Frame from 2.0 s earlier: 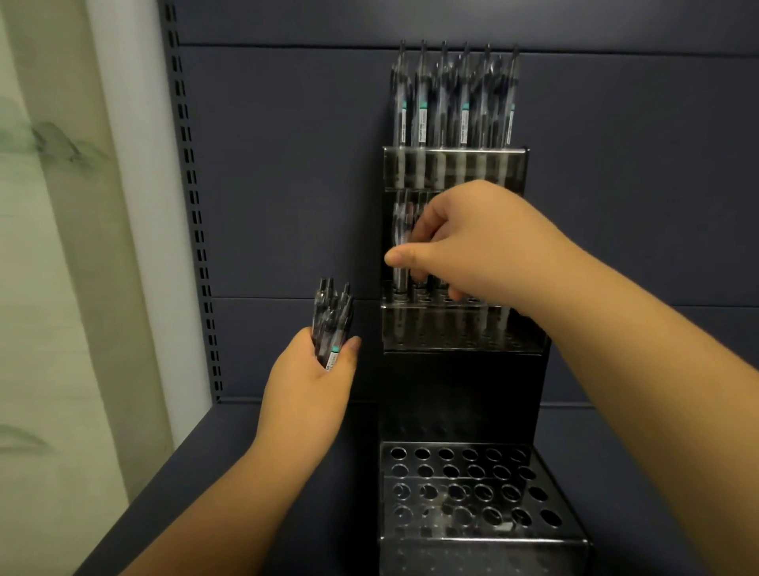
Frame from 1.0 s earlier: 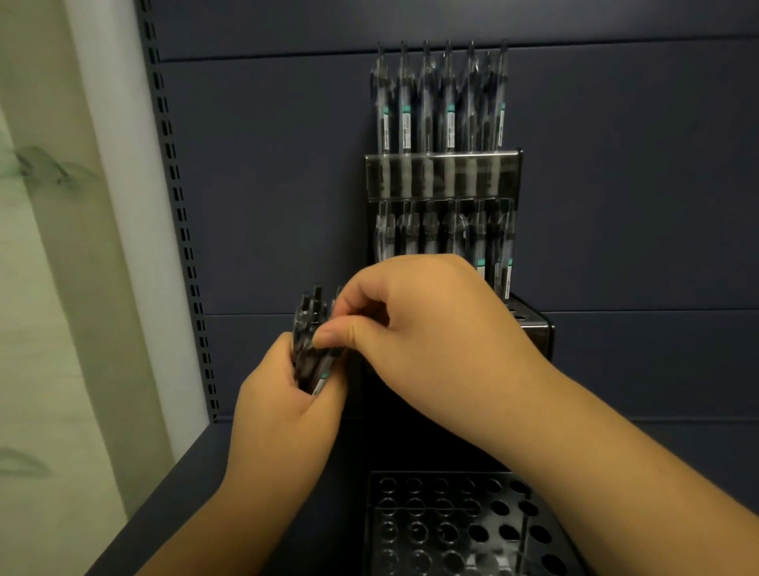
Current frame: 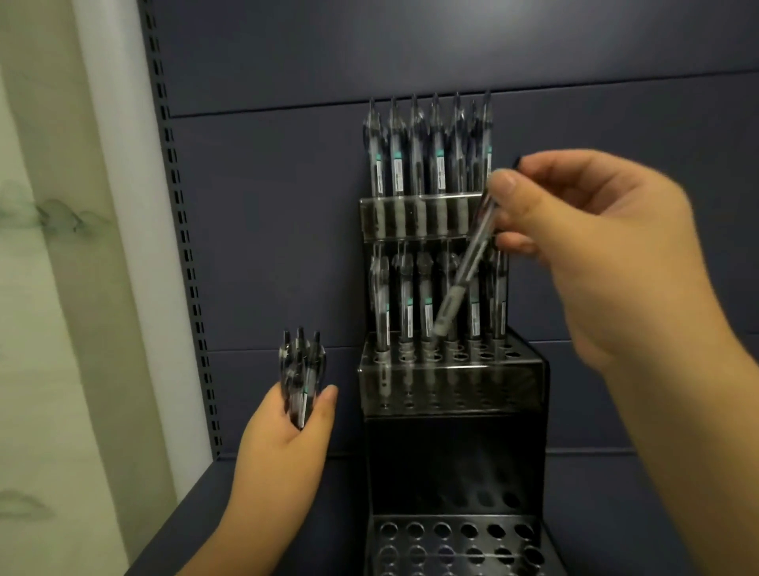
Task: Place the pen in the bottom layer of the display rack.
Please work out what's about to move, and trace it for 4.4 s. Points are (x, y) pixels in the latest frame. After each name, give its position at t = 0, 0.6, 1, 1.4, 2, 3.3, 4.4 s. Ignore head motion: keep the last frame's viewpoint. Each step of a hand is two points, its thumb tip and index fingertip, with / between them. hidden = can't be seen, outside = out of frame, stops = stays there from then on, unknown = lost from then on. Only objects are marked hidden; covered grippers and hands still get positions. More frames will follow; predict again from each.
bunch of clear black pens: (301, 380) (321, 390) (322, 390) (322, 389) (305, 380) stops
clear black gel pen: (473, 252) (432, 280) (406, 296) (404, 312) hidden (405, 315) (405, 315)
clear black gel pen: hidden hidden hidden hidden (322, 374) (457, 263) (429, 312)
left hand: (329, 385)/(324, 411) (342, 396)/(337, 424) (346, 398)/(342, 425) (346, 398)/(344, 418) (341, 377)/(337, 377) (329, 386)/(318, 420) (335, 387)/(328, 426)
right hand: (496, 180)/(515, 171) (450, 223)/(458, 211) (395, 244)/(400, 227) (396, 277)/(403, 269) (300, 365)/(329, 366) (457, 219)/(465, 227) (418, 270)/(452, 295)

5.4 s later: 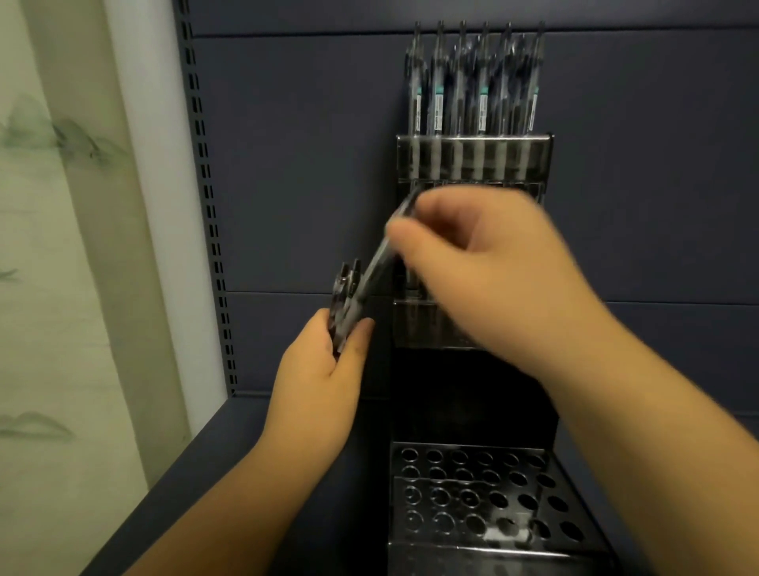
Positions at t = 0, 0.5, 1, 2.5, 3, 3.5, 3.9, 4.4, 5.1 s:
bunch of clear black pens: (343, 306) (334, 312) (333, 314) (343, 306) (361, 311) hidden hidden hidden hidden
clear black gel pen: (376, 267) (544, 170) (524, 201) hidden hidden (488, 256) stops
clear black gel pen: hidden hidden hidden hidden (367, 290) (577, 130) (545, 204) (516, 255) (514, 256)
clear black gel pen: hidden hidden hidden hidden hidden (308, 303) (324, 317) (329, 318) (332, 301)
left hand: (363, 318)/(363, 341) (351, 321)/(362, 340) (350, 322)/(361, 342) (357, 319)/(379, 314) (372, 316)/(395, 310) (327, 314)/(339, 338) (344, 327)/(355, 353) (348, 331)/(358, 355) (350, 313)/(359, 344)
right hand: (388, 222)/(394, 255) (578, 101)/(559, 129) (547, 137)/(545, 172) (371, 297)/(367, 273) (374, 284)/(365, 296) (638, 26)/(628, 49) (557, 134)/(564, 159) (509, 207)/(528, 231) (367, 270)/(378, 262)

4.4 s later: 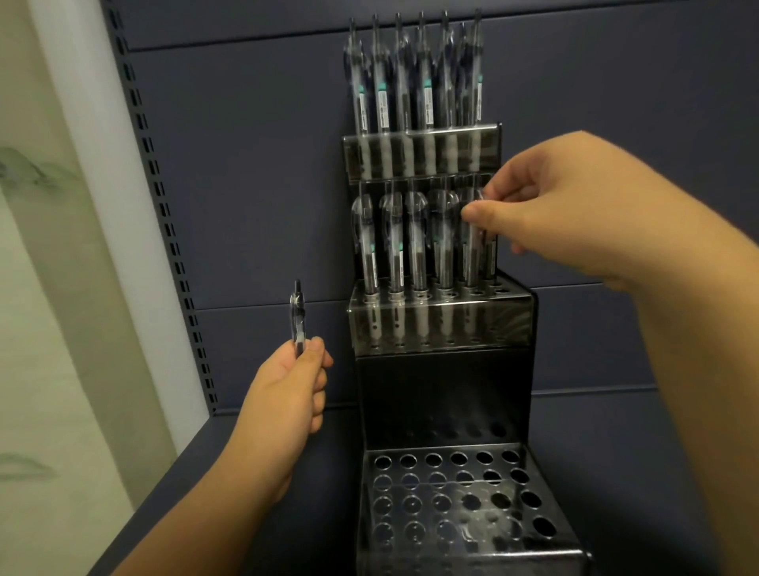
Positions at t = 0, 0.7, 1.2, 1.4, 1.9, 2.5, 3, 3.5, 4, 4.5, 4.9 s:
clear black gel pen: (298, 329) (295, 312) (321, 268) (438, 149) (513, 193) (496, 250) (497, 252) hidden hidden hidden hidden
left hand: (315, 341)/(328, 365) (312, 323)/(321, 355) (335, 328)/(340, 357) (320, 340)/(327, 357) (325, 371)/(330, 366) (332, 392)/(337, 371) (288, 327)/(278, 297) outside/(731, 173) outside outside outside
right hand: (457, 201)/(480, 225) (314, 280)/(329, 270) (299, 234)/(325, 270) (434, 87)/(422, 122) (497, 137)/(519, 175) (469, 221)/(500, 247) (567, 212)/(577, 208) outside outside outside unknown

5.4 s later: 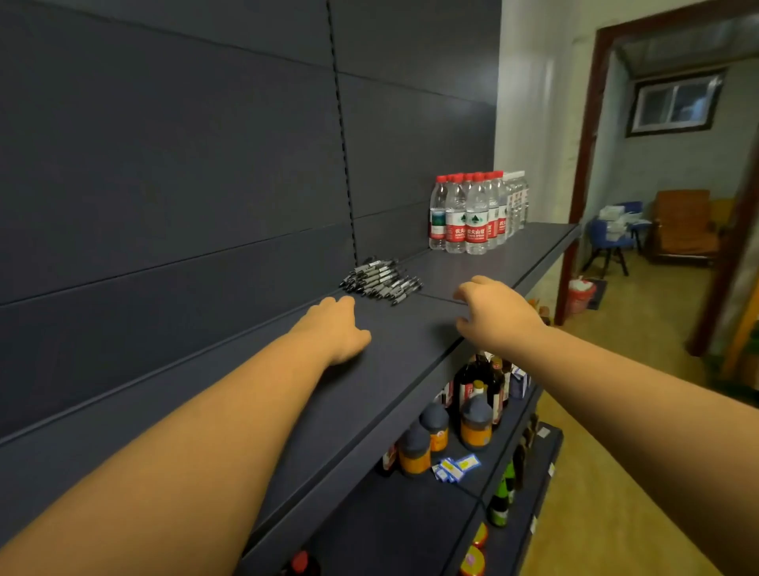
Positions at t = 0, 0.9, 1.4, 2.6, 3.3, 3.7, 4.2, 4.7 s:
bunch of clear black pens: hidden (407, 281) (409, 285) (414, 266) (292, 270) outside hidden hidden
left hand: (366, 333)/(349, 306) (407, 296)/(385, 272) (399, 293)/(382, 268) (403, 275)/(399, 271) (292, 310)/(296, 310) outside unknown
right hand: (457, 319)/(457, 296) (458, 263)/(453, 251) (440, 260)/(436, 253) (438, 252)/(432, 247) (365, 257)/(356, 254) (216, 353)/(197, 347) outside unknown

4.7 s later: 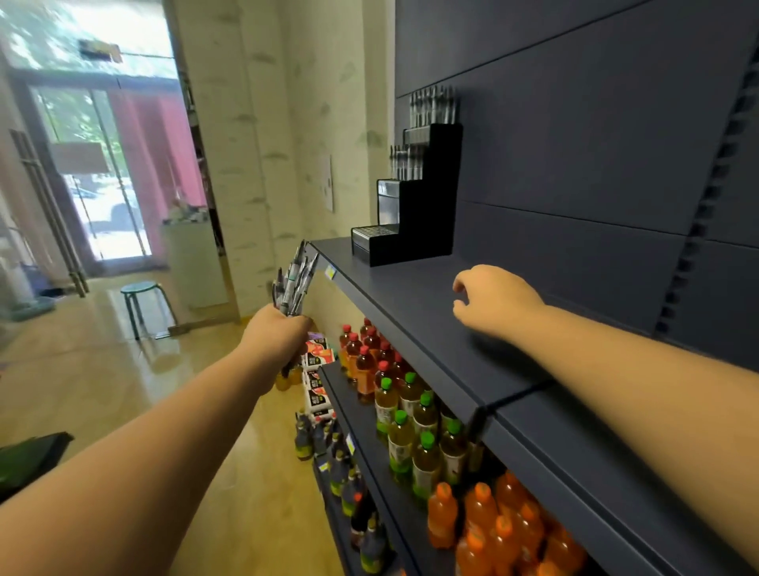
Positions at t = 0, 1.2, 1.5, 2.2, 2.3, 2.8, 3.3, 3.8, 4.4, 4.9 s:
bunch of clear black pens: (292, 289) (310, 196) (331, 196) (359, 189) (361, 188) (375, 191) (385, 188) (385, 195) stops
clear black gel pen: hidden hidden hidden (354, 179) (357, 177) (370, 138) (389, 151) (390, 150) (392, 161) (389, 169)
left hand: (304, 325)/(303, 332) (319, 216)/(313, 219) (340, 211)/(337, 213) (366, 197)/(361, 195) (369, 195)/(363, 194) (381, 203)/(376, 202) (394, 195)/(394, 197) (394, 204)/(392, 205) stops
right hand: (459, 298)/(456, 288) (351, 203)/(353, 202) (330, 192)/(342, 184) (348, 170)/(351, 173) (351, 168)/(354, 172) (360, 125)/(368, 130) (375, 134)/(390, 143) (375, 131)/(392, 138) (375, 146)/(395, 146) (376, 155)/(389, 150)

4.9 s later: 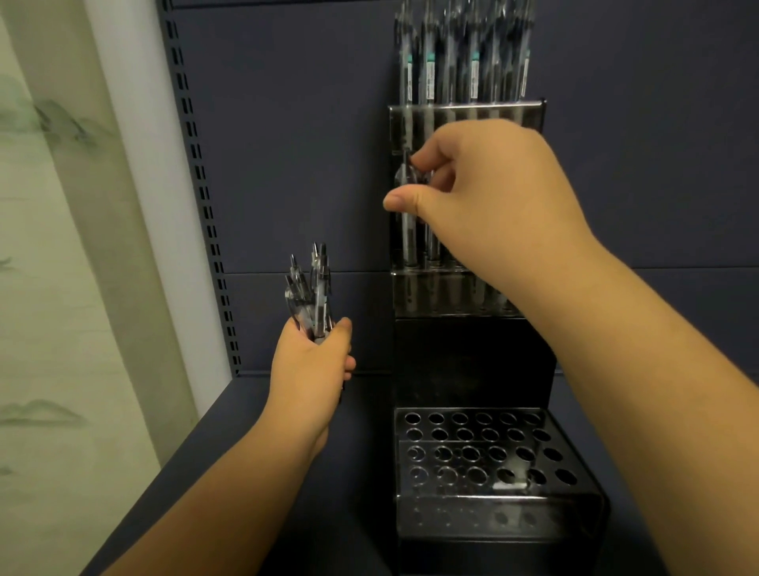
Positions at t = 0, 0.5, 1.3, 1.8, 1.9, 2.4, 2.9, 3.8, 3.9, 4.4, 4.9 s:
bunch of clear black pens: (311, 300) (301, 288) (328, 294) (323, 302) (323, 303) (324, 302) (328, 305) (320, 290) (324, 292) (312, 286) (326, 304)
clear black gel pen: hidden hidden (423, 142) (478, 162) (471, 172) (444, 208) (436, 223) hidden hidden hidden (447, 228)
clear black gel pen: hidden hidden hidden hidden hidden hidden hidden (340, 269) (342, 269) (352, 256) (556, 113)
left hand: (344, 316)/(336, 321) (337, 303)/(328, 308) (358, 308)/(351, 309) (352, 315)/(344, 321) (351, 315)/(344, 321) (352, 317)/(345, 324) (356, 318)/(347, 330) (359, 298)/(353, 309) (364, 299)/(356, 302) (361, 297)/(345, 311) (355, 313)/(341, 333)
right hand: (378, 182)/(409, 165) (348, 254)/(386, 273) (439, 90)/(434, 108) (486, 103)/(483, 133) (477, 115)/(475, 145) (436, 162)/(438, 169) (427, 179)/(437, 199) (331, 258)/(342, 229) (327, 250)/(337, 216) (347, 214)/(366, 225) (594, 2)/(610, 54)

